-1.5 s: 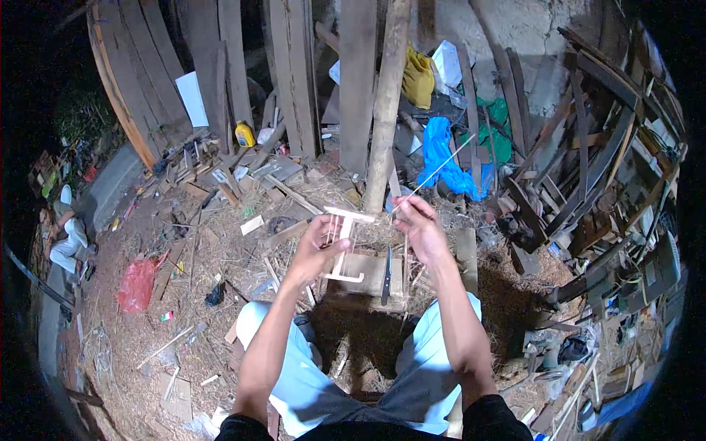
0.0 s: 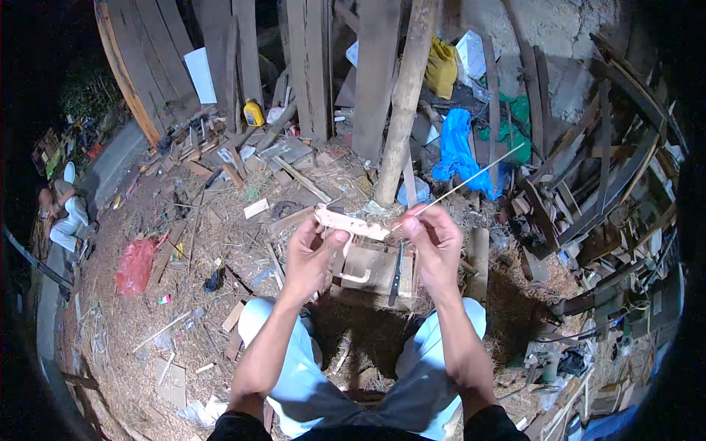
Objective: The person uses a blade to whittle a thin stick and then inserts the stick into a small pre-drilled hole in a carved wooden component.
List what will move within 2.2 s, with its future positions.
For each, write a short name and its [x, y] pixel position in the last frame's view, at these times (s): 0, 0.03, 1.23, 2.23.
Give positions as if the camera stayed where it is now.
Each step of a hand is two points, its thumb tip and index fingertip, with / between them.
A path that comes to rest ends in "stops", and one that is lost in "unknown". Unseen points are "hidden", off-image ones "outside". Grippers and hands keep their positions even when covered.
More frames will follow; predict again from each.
carved wooden frame piece: [351, 228] [352, 229] [359, 241] [358, 238]
long thin wooden stick: [457, 187] [458, 187] [451, 215] [454, 228]
left hand: [349, 235]/[344, 217] [348, 235]/[343, 218] [369, 258]/[363, 240] [365, 255]/[362, 241]
right hand: [407, 224]/[407, 215] [407, 223]/[407, 215] [382, 239]/[384, 231] [375, 240]/[377, 232]

